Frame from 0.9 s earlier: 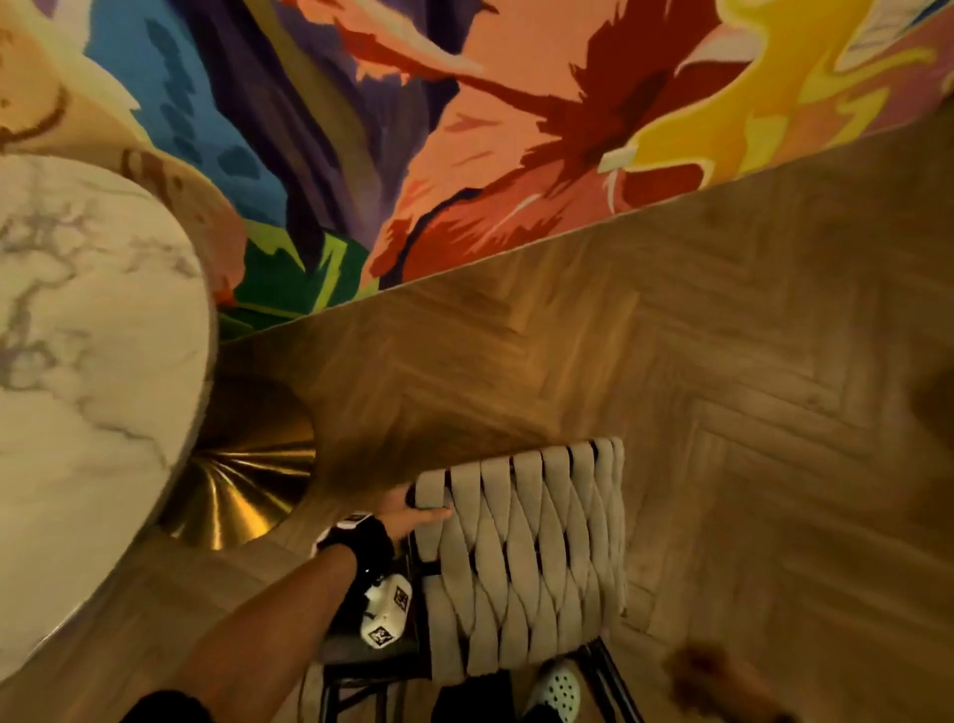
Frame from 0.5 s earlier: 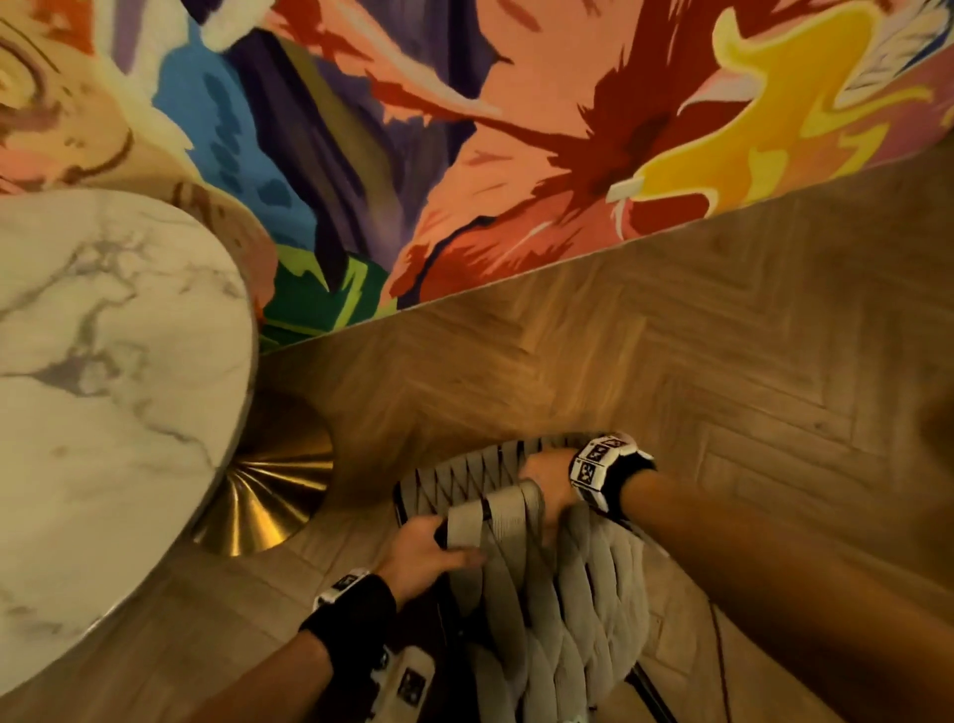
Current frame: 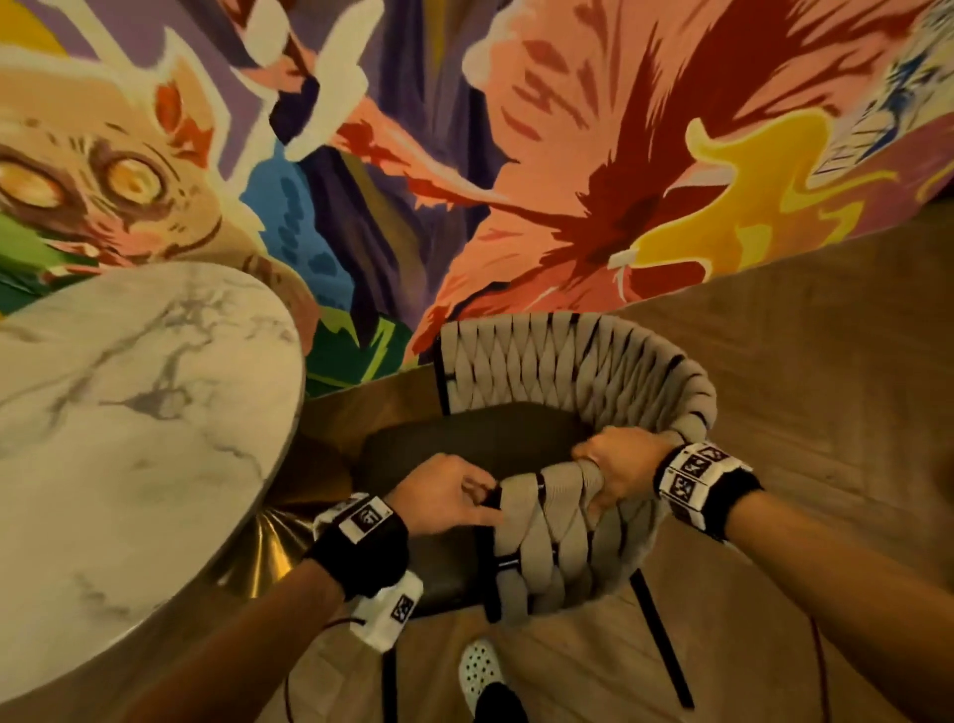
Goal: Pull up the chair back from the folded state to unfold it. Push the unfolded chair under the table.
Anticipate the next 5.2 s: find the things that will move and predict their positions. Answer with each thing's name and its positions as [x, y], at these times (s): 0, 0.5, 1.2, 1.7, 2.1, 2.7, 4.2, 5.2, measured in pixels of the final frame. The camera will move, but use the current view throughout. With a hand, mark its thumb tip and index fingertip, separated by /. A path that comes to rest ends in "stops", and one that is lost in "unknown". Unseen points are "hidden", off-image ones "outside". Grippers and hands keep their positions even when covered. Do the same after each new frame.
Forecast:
gray chair with woven backrest: [529, 462] [626, 531] [645, 600] [639, 585] [588, 511] [511, 403] [414, 359] [401, 361]
left hand: [505, 521]/[504, 501] outside outside outside outside [471, 563]/[479, 530] [377, 495]/[383, 489] [380, 505]/[360, 518]
right hand: [586, 517]/[579, 478] [665, 716]/[650, 674] outside outside/[819, 703] [750, 627]/[746, 602] [645, 474]/[655, 469] [531, 403]/[538, 394] [490, 299]/[487, 299]

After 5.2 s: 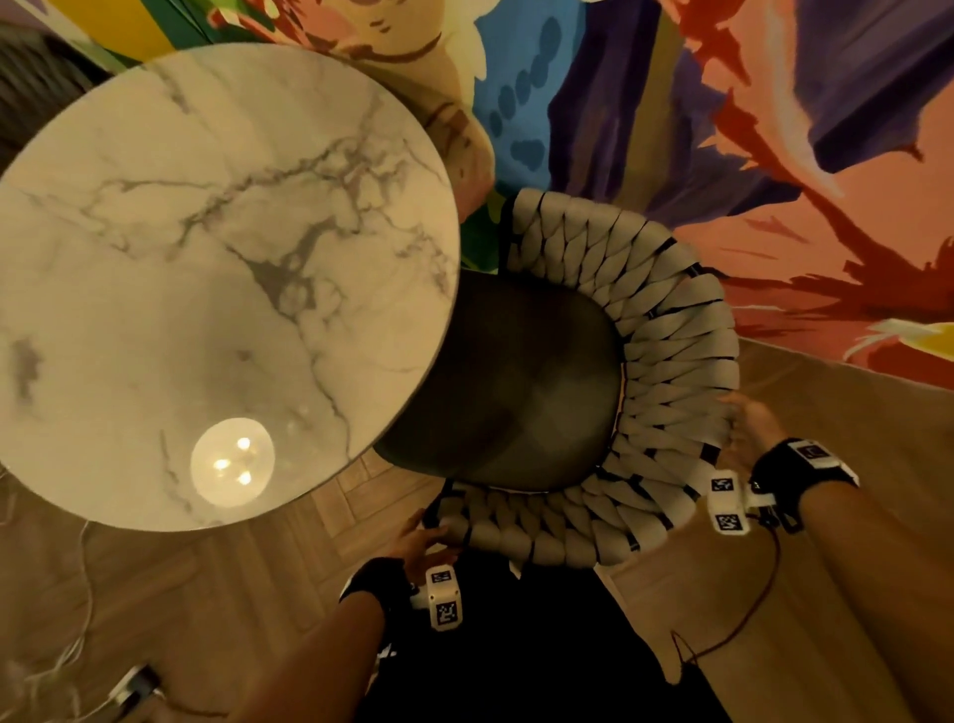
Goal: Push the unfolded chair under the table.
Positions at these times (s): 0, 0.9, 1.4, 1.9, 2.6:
gray chair with woven backrest: [555, 385] [538, 371] [548, 370] stops
left hand: [447, 537]/[422, 513] [420, 507]/[386, 501] [435, 508]/[408, 490] [440, 506]/[420, 489] [441, 509]/[421, 491]
right hand: [722, 401]/[720, 409] [649, 448]/[663, 453] [655, 427]/[676, 444] [662, 431]/[682, 453] [658, 469]/[653, 480]

